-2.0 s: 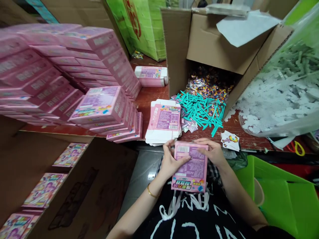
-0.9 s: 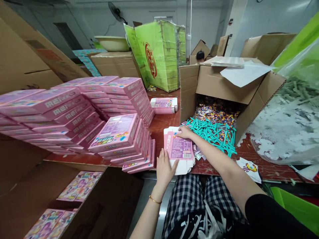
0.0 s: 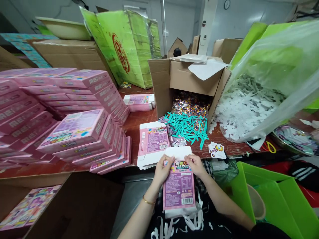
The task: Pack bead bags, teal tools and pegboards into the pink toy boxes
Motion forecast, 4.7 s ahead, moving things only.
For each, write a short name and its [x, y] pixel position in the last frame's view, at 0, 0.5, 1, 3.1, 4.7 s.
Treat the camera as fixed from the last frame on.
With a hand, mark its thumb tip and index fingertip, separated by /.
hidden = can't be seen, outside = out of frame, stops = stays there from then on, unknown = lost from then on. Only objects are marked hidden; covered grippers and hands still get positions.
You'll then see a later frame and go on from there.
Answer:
pink toy box: [178, 184] [181, 185] [174, 163] [153, 143] [154, 150]
bag of colorful beads: hidden hidden hidden [188, 117] [188, 163]
left hand: [174, 159]/[171, 160] [172, 158]/[171, 158] [157, 154]/[156, 155] [175, 149]/[171, 134] [191, 161]/[190, 164]
right hand: [184, 157]/[183, 161] [185, 155]/[184, 156] [194, 176]/[190, 155] [193, 117]/[193, 115] [229, 124]/[229, 125]

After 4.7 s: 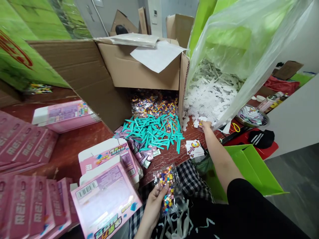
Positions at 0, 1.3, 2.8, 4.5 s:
pink toy box: [106, 199] [106, 199] [106, 199] outside
bag of colorful beads: [167, 187] [166, 205] hidden [182, 200]
white pegboard with pattern card: [201, 121] [162, 186] [160, 178] [192, 194]
teal tool: hidden [158, 148] [158, 171] [193, 168]
left hand: [169, 184]/[170, 184] [167, 191]/[167, 183] [164, 179]/[163, 175] outside
right hand: [201, 117]/[202, 118] [161, 146]/[159, 146] [172, 182]/[171, 182] [189, 179]/[180, 163]

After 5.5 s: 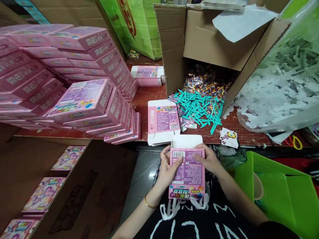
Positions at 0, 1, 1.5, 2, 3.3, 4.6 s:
pink toy box: [187, 172] [187, 176] [100, 106] [73, 90] stops
pink toy box: [164, 120] [164, 120] [164, 120] [164, 120] [187, 165] [189, 164]
left hand: [180, 157]/[172, 148] [181, 155]/[177, 149] [62, 102]/[65, 96] [47, 106]/[20, 89] [186, 143]/[182, 140] [190, 143]/[184, 137]
right hand: [196, 152]/[198, 149] [195, 158]/[188, 149] [196, 138]/[194, 136] [187, 126]/[186, 127] [198, 140]/[196, 144] [203, 149]/[203, 133]

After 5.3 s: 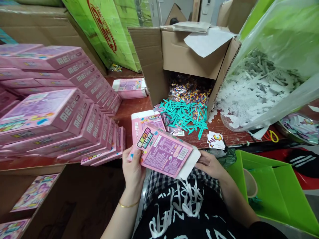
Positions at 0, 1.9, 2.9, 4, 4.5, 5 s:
pink toy box: [163, 153] [142, 134] stops
bag of colorful beads: hidden [189, 97] [191, 146] [181, 148] [179, 145] [179, 146]
white pattern card: [216, 140] hidden [218, 132] [235, 114] stops
left hand: [138, 147]/[135, 148] [137, 139]/[117, 129] [193, 151]/[192, 145] [183, 150]/[180, 150] [181, 146]/[179, 147] [180, 147]/[179, 147]
right hand: [196, 173]/[191, 154] [187, 93]/[187, 95] [214, 137]/[218, 137] [238, 117]/[237, 119] [241, 115]/[244, 117] [239, 112]/[239, 114]

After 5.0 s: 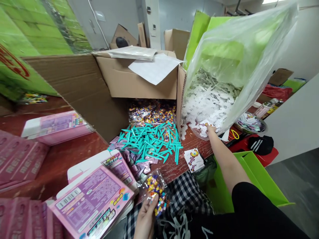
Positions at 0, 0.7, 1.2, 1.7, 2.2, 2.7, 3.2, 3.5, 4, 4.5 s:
pink toy box: [92, 201] [92, 201] [92, 201] [92, 201] [92, 201] [92, 201] [95, 209] outside outside outside
bag of colorful beads: [155, 192] [169, 205] [162, 238] [158, 235] [147, 225] [135, 215] [124, 205] outside hidden hidden
white pattern card: [204, 126] [174, 184] [156, 213] [154, 209] [157, 204] [174, 237] [140, 190] [145, 220] [148, 214] [152, 228]
white pegboard: [200, 131] [184, 204] [167, 238] [165, 234] [157, 187] outside [134, 213] outside hidden hidden
teal tool: hidden hidden [158, 161] [167, 158] [149, 201] [169, 238] [138, 189] [145, 214] [145, 207] outside
left hand: [157, 196]/[156, 192] [159, 204]/[163, 190] [162, 218]/[161, 206] [157, 214]/[159, 203] [161, 209]/[159, 199] outside/[172, 225] [66, 226]/[58, 227] outside outside outside
right hand: [206, 123]/[207, 124] [179, 169]/[178, 168] [162, 162]/[160, 161] [162, 156]/[161, 154] [162, 227]/[166, 215] [165, 224]/[165, 215] [134, 186]/[135, 178] [129, 203]/[128, 189] [141, 213]/[140, 196] outside/[137, 232]

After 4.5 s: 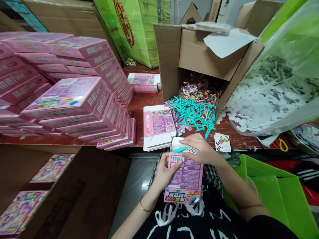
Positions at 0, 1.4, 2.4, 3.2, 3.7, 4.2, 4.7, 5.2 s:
pink toy box: [184, 177] [181, 179] [55, 89] stops
pink toy box: [159, 123] [159, 123] [159, 123] [157, 135] [179, 161] [180, 167] [180, 171] [180, 173]
left hand: [181, 161]/[174, 158] [180, 161]/[167, 148] [111, 130]/[106, 118] [157, 147]/[148, 134] [177, 152]/[167, 137] [180, 148]/[174, 143] [177, 152]/[173, 150] [179, 154]/[175, 152]
right hand: [183, 156]/[179, 146] [188, 157]/[186, 151] [179, 131]/[179, 131] [152, 125]/[158, 127] [189, 150]/[194, 131] [188, 147]/[189, 142] [187, 146]/[184, 146] [186, 153]/[186, 151]

